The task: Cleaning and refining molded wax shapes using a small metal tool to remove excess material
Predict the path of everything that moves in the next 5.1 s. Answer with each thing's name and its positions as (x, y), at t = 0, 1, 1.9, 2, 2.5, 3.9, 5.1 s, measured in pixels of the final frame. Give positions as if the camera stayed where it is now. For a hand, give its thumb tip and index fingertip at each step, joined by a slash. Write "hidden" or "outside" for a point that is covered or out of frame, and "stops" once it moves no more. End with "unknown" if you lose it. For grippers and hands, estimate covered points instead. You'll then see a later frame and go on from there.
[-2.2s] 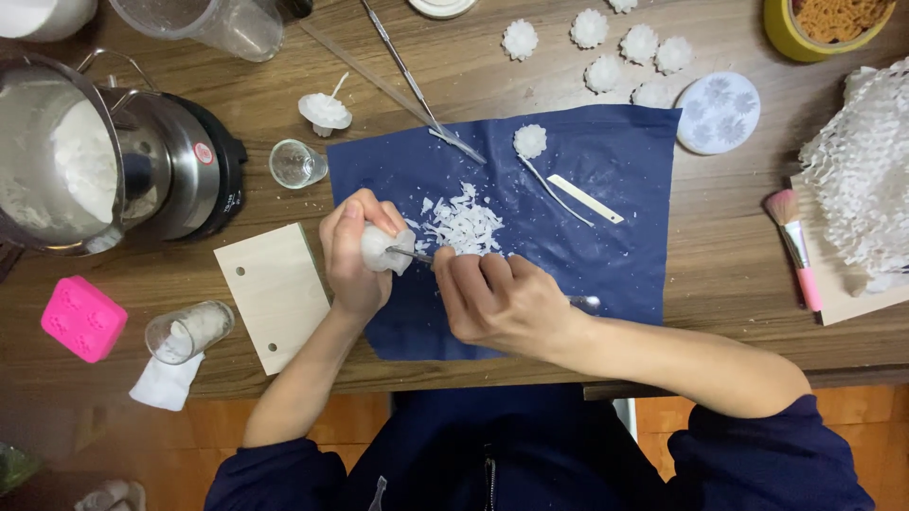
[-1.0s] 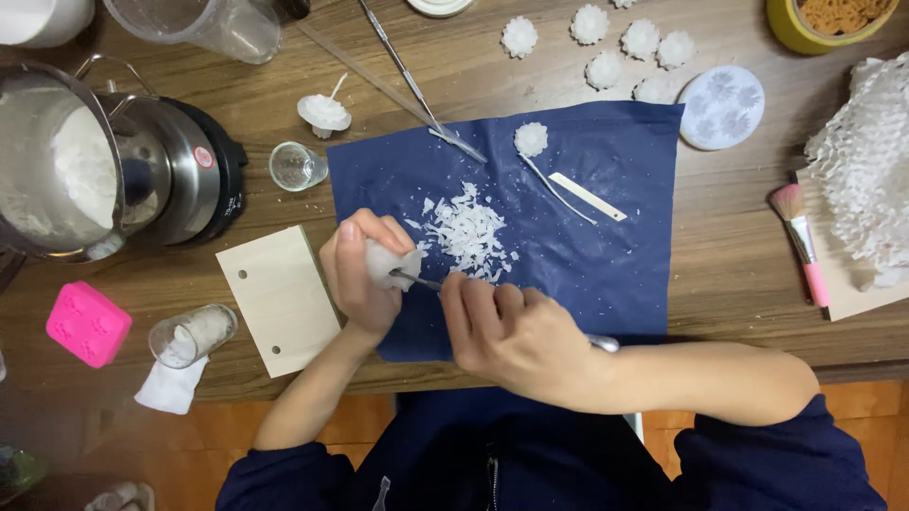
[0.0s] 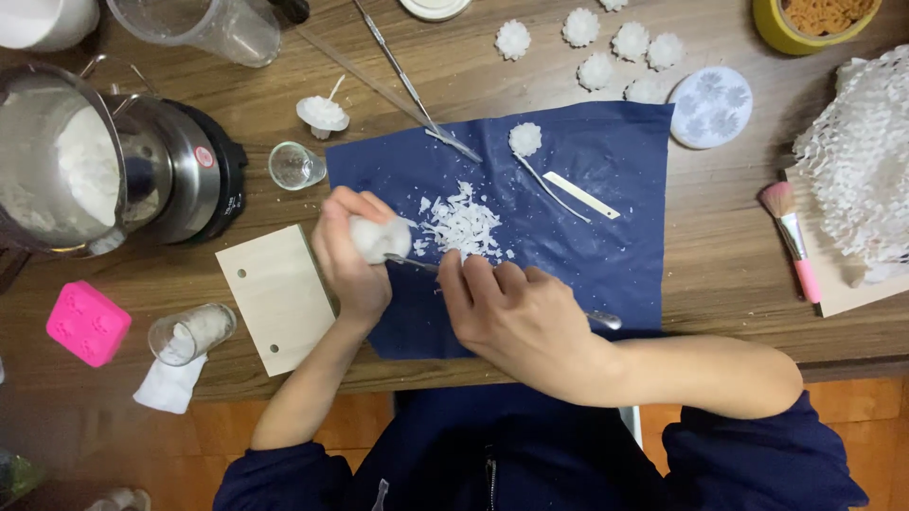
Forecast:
white molded wax figure: (379, 238) (371, 231) (387, 237) (387, 238) (389, 246) (399, 272) (389, 256)
metal sculpting spatula: (501, 290) (477, 257) (484, 255) (484, 253) (497, 279) (554, 212) (560, 200)
left hand: (324, 201)/(378, 223) (317, 201)/(353, 212) (346, 196)/(375, 217) (346, 195)/(376, 220) (345, 205)/(379, 230) (412, 223)/(432, 258) (416, 229)/(425, 239)
right hand: (473, 286)/(458, 261) (459, 255)/(433, 228) (458, 251)/(440, 238) (454, 246)/(439, 237) (458, 255)/(448, 247) (492, 214)/(492, 209) (468, 244)/(513, 239)

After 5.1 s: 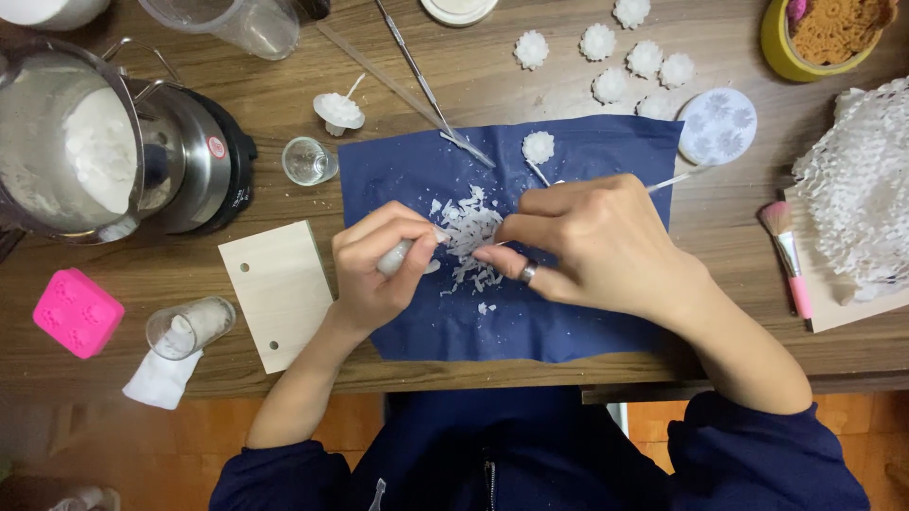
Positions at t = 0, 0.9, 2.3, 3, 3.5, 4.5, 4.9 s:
white molded wax figure: (402, 258) (404, 259) (394, 275) (403, 263) (402, 269) (398, 276) (406, 282)
metal sculpting spatula: (575, 212) (567, 223) (526, 232) (534, 234) (545, 227) (528, 232) (520, 239)
left hand: (431, 233)/(438, 244) (437, 238)/(441, 246) (429, 240)/(430, 250) (445, 239)/(445, 227) (440, 238)/(440, 243) (430, 245)/(440, 257) (429, 238)/(435, 254)
right hand: (483, 250)/(526, 247) (538, 255)/(445, 221) (454, 241)/(433, 243) (470, 242)/(447, 212) (466, 242)/(448, 244) (453, 247)/(424, 250) (455, 247)/(436, 249)

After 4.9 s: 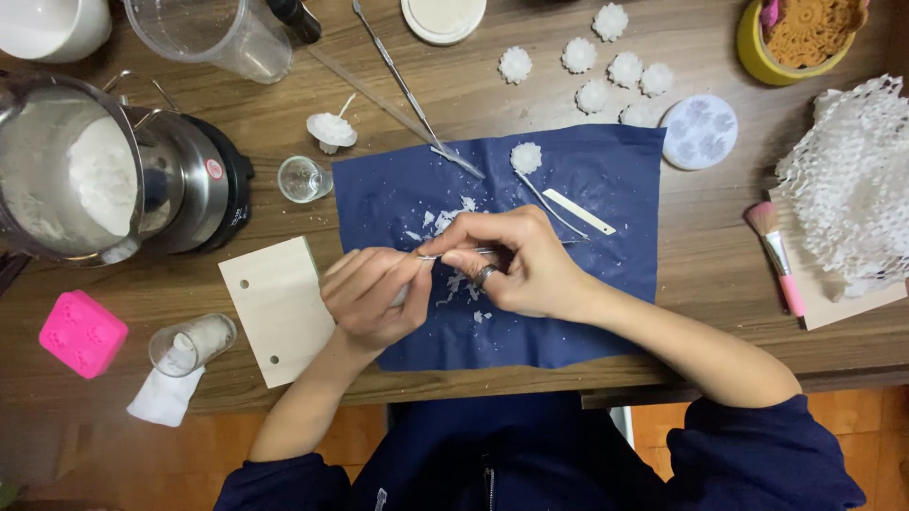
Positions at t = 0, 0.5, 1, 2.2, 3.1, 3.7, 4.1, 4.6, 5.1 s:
white molded wax figure: (398, 294) (390, 284) (393, 296) (419, 273) (423, 255) (429, 272) (426, 280) (423, 311) (417, 285)
metal sculpting spatula: (506, 248) (518, 245) (513, 252) (583, 239) (592, 268) (565, 293) (551, 330) (563, 327) (589, 304)
left hand: (419, 249)/(425, 265) (414, 249)/(426, 258) (415, 254)/(425, 268) (454, 259)/(451, 254) (436, 275)/(432, 235) (455, 286)/(428, 255) (453, 294)/(429, 266) (451, 332)/(435, 292) (448, 311)/(422, 272)
right hand: (443, 258)/(425, 260) (450, 260)/(420, 248) (442, 263)/(423, 265) (537, 254)/(491, 224) (498, 269)/(486, 252) (496, 262)/(486, 256) (462, 281)/(471, 275) (474, 304)/(468, 298) (508, 285)/(500, 264)

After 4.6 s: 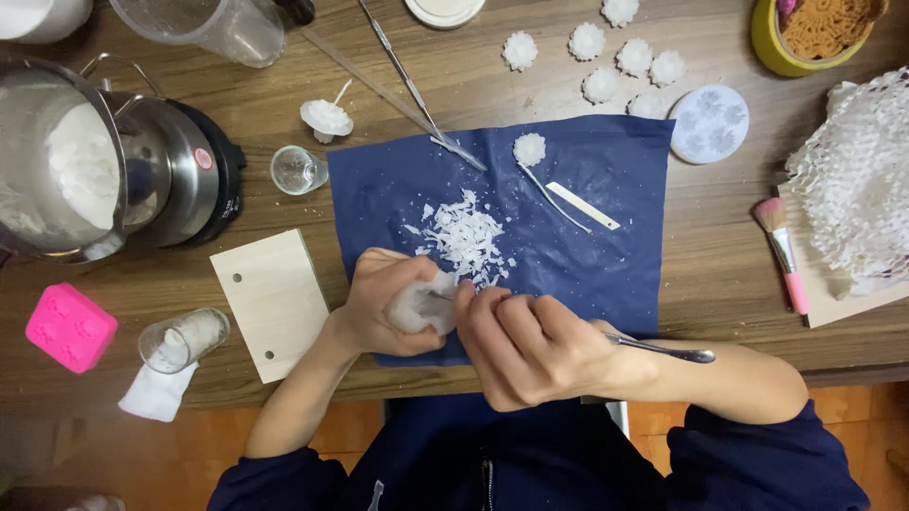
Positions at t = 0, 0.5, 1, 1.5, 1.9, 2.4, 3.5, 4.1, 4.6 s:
white molded wax figure: (423, 305) (418, 278) (423, 279) (430, 279) (446, 302) (456, 310) (398, 283) (418, 282) (439, 263)
metal sculpting spatula: (571, 325) (597, 301) (562, 304) (567, 322) (584, 321) (563, 301) (609, 263) (614, 265) (563, 272)
left hand: (453, 326)/(436, 285) (449, 306)/(423, 264) (459, 288)/(418, 258) (462, 278)/(428, 261) (476, 309)/(437, 288) (481, 321)/(463, 293) (458, 289)/(417, 270) (462, 266)/(432, 272) (452, 269)/(429, 245)
right hand: (479, 301)/(472, 294) (513, 281)/(505, 258) (530, 289)/(503, 272) (508, 292)/(516, 286) (564, 298)/(549, 334) (547, 301)/(538, 323) (513, 280)/(583, 291) (511, 271)/(577, 286) (518, 263)/(490, 260)

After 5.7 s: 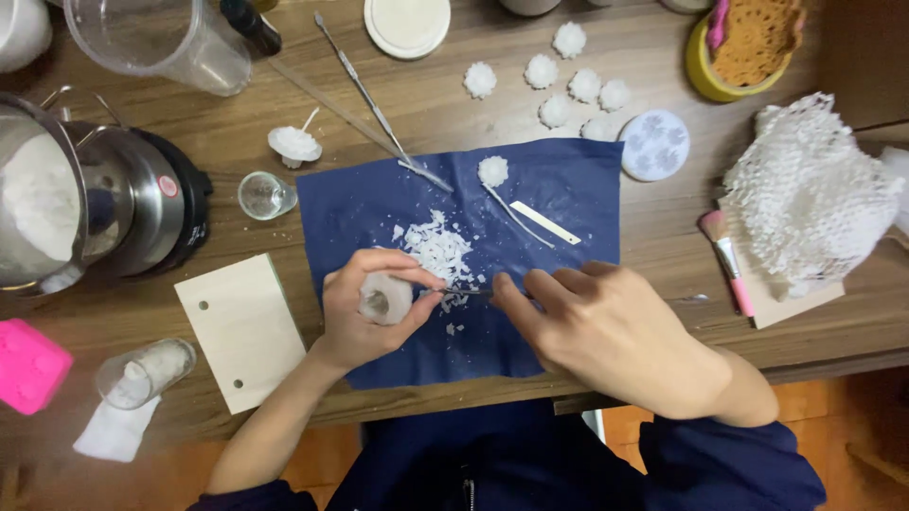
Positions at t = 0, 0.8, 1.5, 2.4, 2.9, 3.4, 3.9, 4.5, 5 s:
white molded wax figure: (385, 297) (413, 269) (404, 271) (410, 282) (408, 280) (408, 283) (415, 289) (413, 289) (424, 287)
metal sculpting spatula: (571, 295) (528, 216) (511, 267) (521, 272) (520, 279) (522, 297) (530, 309) (527, 318) (545, 277)
left hand: (442, 292)/(412, 266) (430, 284)/(402, 243) (439, 271)/(412, 256) (448, 286)/(424, 270) (446, 285)/(421, 268) (442, 279)/(421, 268) (449, 278)/(429, 275) (453, 274)/(424, 282) (422, 274)/(412, 235)
right hand: (534, 300)/(508, 284) (519, 227)/(504, 214) (477, 274)/(491, 271) (478, 282)/(478, 273) (483, 283)/(483, 278) (490, 303)/(477, 286) (492, 304)/(483, 294) (482, 309)/(478, 299) (484, 274)/(492, 268)

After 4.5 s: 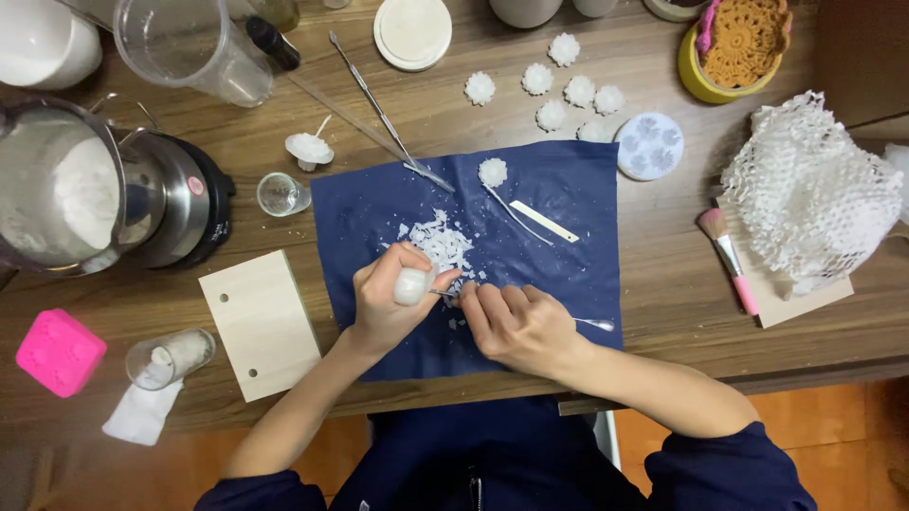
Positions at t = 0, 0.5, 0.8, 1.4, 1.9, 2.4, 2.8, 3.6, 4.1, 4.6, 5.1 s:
white molded wax figure: (413, 282) (425, 281) (422, 274) (420, 285) (416, 295) (419, 305) (391, 286) (392, 282) (387, 289) (382, 291) (393, 288)
metal sculpting spatula: (521, 309) (538, 269) (530, 274) (524, 279) (523, 287) (515, 294) (496, 286) (520, 264) (515, 266) (512, 269) (532, 251)
left hand: (452, 269)/(424, 275) (422, 268)/(415, 232) (470, 299)/(442, 248) (452, 293)/(431, 272) (450, 302)/(427, 283) (448, 309)/(425, 303) (402, 301)/(413, 285) (428, 270)/(436, 286) (422, 267)/(432, 280) (424, 281)/(419, 313) (424, 272)/(416, 285)
right hand: (478, 301)/(475, 292) (479, 266)/(487, 261) (471, 269)/(478, 264) (473, 281)/(474, 273) (480, 295)/(469, 280) (469, 303)/(470, 304) (457, 295)/(457, 289) (472, 268)/(479, 261) (472, 266)/(474, 257) (469, 271)/(471, 266) (495, 253)/(498, 244)

